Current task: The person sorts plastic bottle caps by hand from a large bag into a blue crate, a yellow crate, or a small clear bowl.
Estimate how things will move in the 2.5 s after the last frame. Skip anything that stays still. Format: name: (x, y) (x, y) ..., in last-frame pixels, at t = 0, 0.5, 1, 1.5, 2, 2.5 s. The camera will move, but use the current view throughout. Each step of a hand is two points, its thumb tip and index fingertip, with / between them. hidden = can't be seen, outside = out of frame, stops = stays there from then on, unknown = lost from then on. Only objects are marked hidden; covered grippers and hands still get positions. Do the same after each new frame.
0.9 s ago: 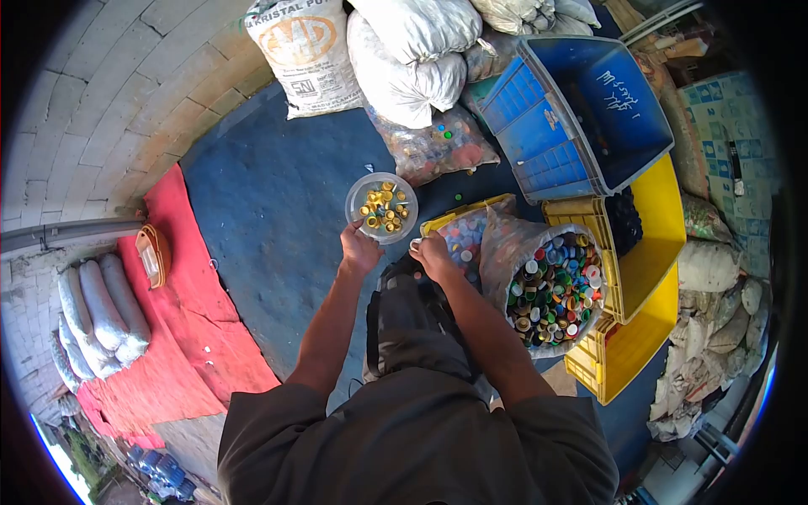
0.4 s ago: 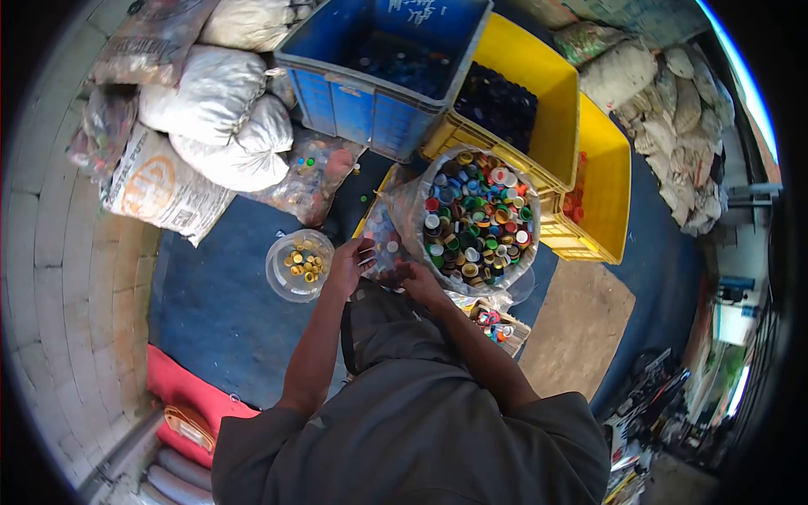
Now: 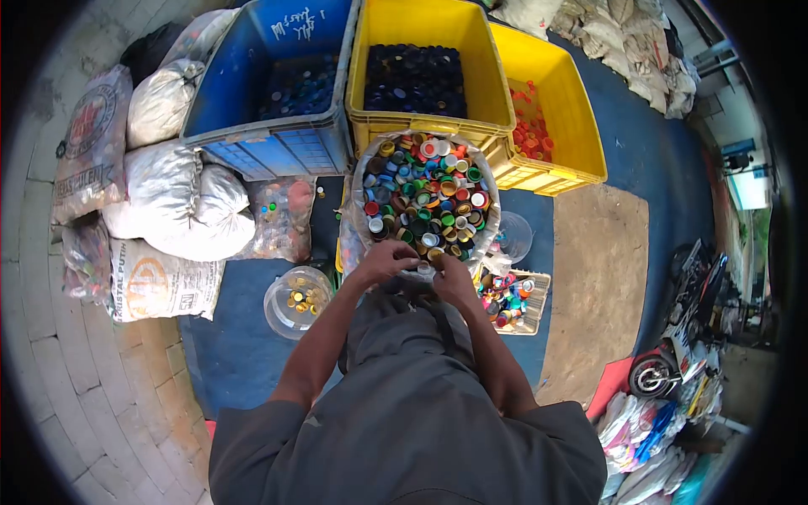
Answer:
white bottle cap: hidden (464, 222) (464, 222) (464, 222) (451, 225) (476, 192)
left hand: (415, 262)/(414, 255) (421, 234)/(422, 206) (425, 256)/(423, 235) (409, 237)/(406, 228) (400, 224)/(403, 234) (408, 209)/(405, 204)
right hand: (439, 272)/(436, 263) (444, 265)/(449, 252) (461, 246)/(465, 238) (441, 257)/(438, 248) (460, 227)/(451, 216) (481, 200)/(461, 201)

